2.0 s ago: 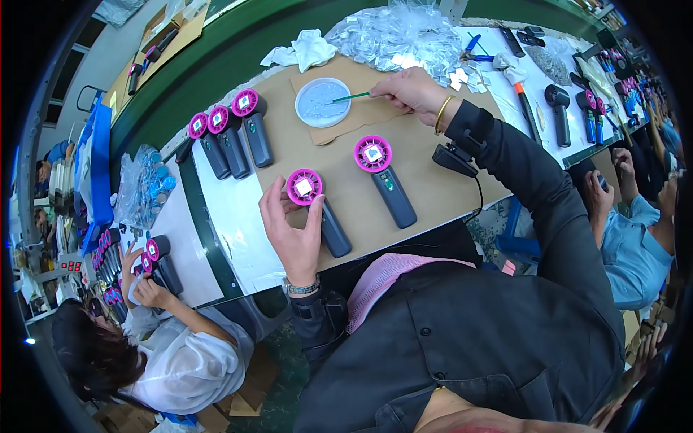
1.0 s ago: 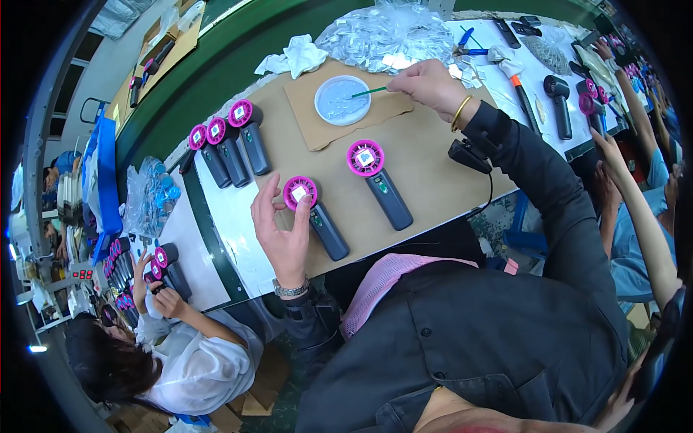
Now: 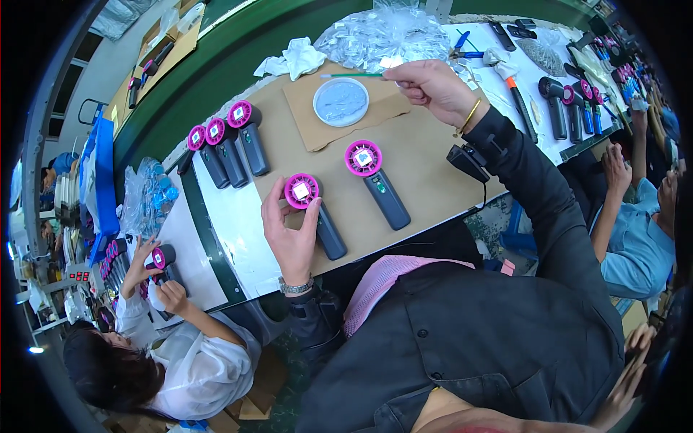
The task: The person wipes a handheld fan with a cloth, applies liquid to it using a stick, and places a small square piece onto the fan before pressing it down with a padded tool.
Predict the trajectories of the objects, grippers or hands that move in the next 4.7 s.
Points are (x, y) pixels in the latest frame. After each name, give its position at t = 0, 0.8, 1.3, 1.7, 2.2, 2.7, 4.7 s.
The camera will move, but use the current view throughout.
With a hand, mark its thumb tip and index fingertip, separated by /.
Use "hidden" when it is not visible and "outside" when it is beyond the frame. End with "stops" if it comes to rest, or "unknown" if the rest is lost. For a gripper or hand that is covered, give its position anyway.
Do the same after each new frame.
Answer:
green applicator stick: (360, 75) (368, 82) (357, 97) (353, 93) (355, 69) (359, 81) (335, 194)
right hand: (389, 75)/(386, 81) (395, 79)/(400, 87) (374, 90)/(383, 96) (370, 87)/(376, 93) (385, 69)/(390, 78) (393, 78)/(398, 87) (381, 201)/(364, 197)

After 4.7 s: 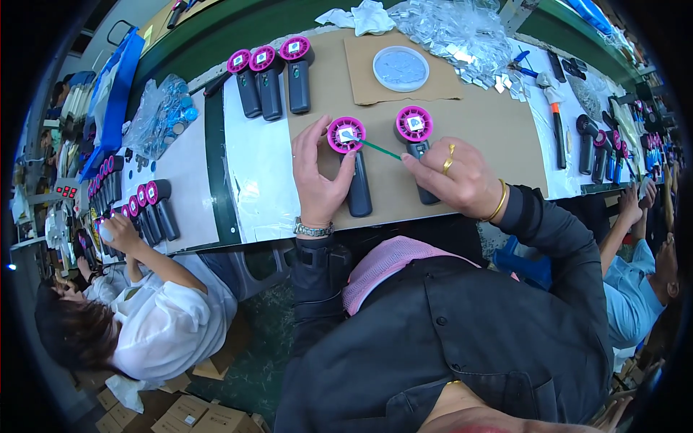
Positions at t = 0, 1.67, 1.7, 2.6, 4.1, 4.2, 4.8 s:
green applicator stick: (379, 149) (436, 83) stops
black and pink handheld fan: (353, 166) (330, 160) (317, 159) (217, 181) stops
left hand: (349, 153)/(327, 118) (345, 171)/(284, 146) (333, 170)/(270, 147) (426, 163)/(380, 111) (391, 137)/(388, 156) (391, 131)/(389, 152) (326, 124)/(345, 150)
right hand: (422, 171)/(410, 160) (474, 160)/(472, 140) (478, 162)/(476, 142) (484, 161)/(477, 158) (479, 167)/(481, 172) (479, 168)/(481, 173) (474, 169)/(484, 189)

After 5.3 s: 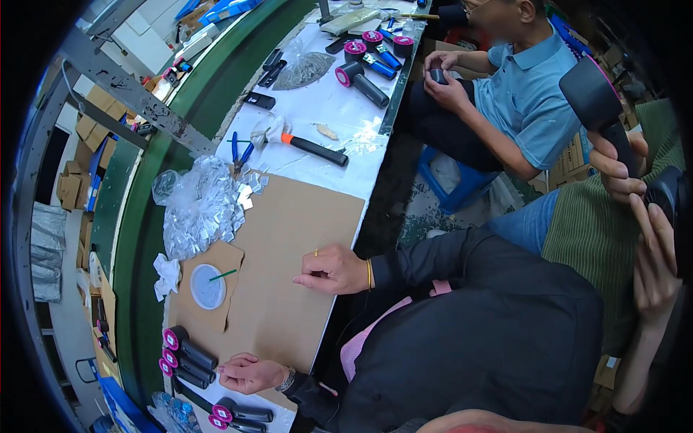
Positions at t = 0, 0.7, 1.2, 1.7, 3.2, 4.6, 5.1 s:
crumpled white cloth: (168, 273) (168, 273) (168, 273) (169, 262) (296, 320) (289, 296) (300, 302)
left hand: (219, 369)/(234, 367) (218, 383)/(241, 372) (168, 325)/(169, 322) (171, 271)/(168, 275) (291, 332)/(270, 325) (291, 312)/(277, 295) (278, 305)/(286, 303)
right hand: (299, 282)/(317, 277) (306, 275)/(325, 273) (311, 268)/(329, 271) (310, 274)/(331, 272) (298, 318)/(277, 318) (306, 265)/(301, 269) (474, 175)/(447, 194)

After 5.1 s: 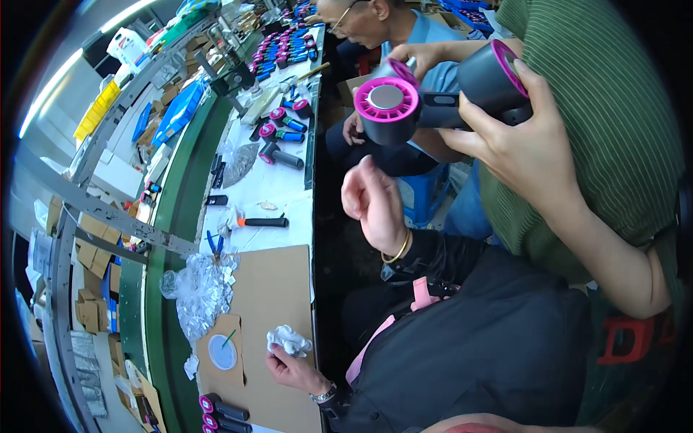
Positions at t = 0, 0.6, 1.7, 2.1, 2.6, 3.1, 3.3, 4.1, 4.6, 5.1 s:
crumpled white cloth: (289, 341) (302, 333) (213, 370) (189, 360) stops
black and pink handheld fan: (398, 74) (326, 171) (263, 278) (269, 271) (264, 355) (269, 366) stops
left hand: (271, 347)/(280, 345) (281, 337)/(295, 341) (214, 380)/(207, 377) (184, 378)/(171, 382) (265, 378)/(250, 380) (275, 368)/(253, 374) (275, 375)/(254, 379) (272, 387)/(259, 388) (276, 362)/(246, 365) (268, 374)/(254, 376)
right hand: (343, 190)/(334, 213) (357, 177)/(366, 127) (279, 314)/(279, 313) (281, 263)/(266, 248) (283, 352)/(242, 331) (287, 371)/(248, 352) (283, 365)/(258, 353) (270, 317)/(270, 318) (259, 337)/(259, 331) (235, 335)/(221, 329)

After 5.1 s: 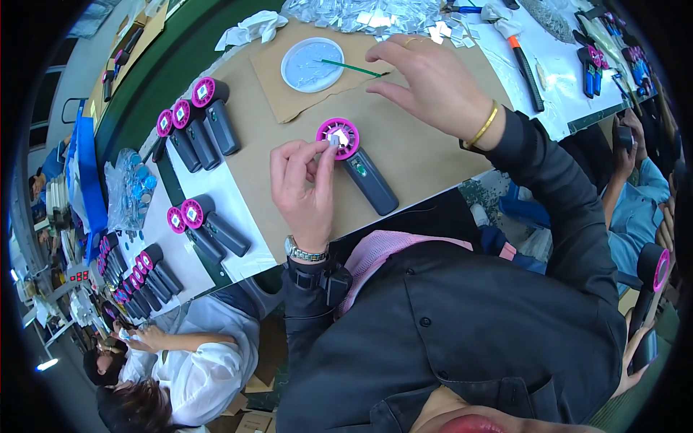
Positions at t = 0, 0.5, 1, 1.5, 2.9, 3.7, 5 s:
green applicator stick: (351, 67) (347, 62) (343, 68) (345, 70) (347, 42) (378, 64) (377, 140)
left hand: (335, 155)/(321, 139) (352, 155)/(338, 143) (352, 154)/(342, 140) (359, 156)/(344, 144) (355, 159)/(350, 150) stops
right hand: (377, 81)/(375, 55) (361, 72)/(364, 56) (362, 60)/(368, 57) (362, 62)/(370, 65) (378, 39)/(376, 50) (425, 62)/(410, 68) (433, 159)/(398, 145)

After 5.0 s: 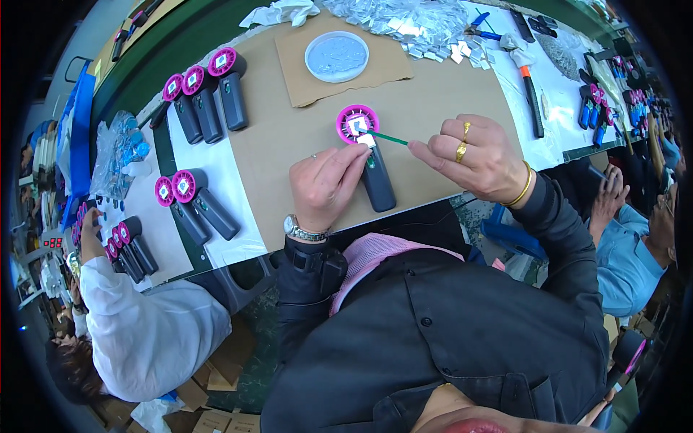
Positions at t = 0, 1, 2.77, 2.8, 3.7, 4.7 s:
green applicator stick: (390, 139) (401, 144) (366, 65) stops
small silver square piece: hidden hidden (478, 61) (480, 61) (357, 124) (357, 126)
left hand: (364, 156)/(362, 146) (358, 151)/(355, 146) (361, 150)/(316, 113) (363, 151)/(317, 111) (362, 154)/(335, 101) (359, 151)/(330, 109)
right hand: (444, 162)/(416, 143) (455, 157)/(434, 144) (461, 60)/(464, 56) (461, 60)/(464, 56) (358, 115)/(356, 109) (357, 119)/(367, 104)

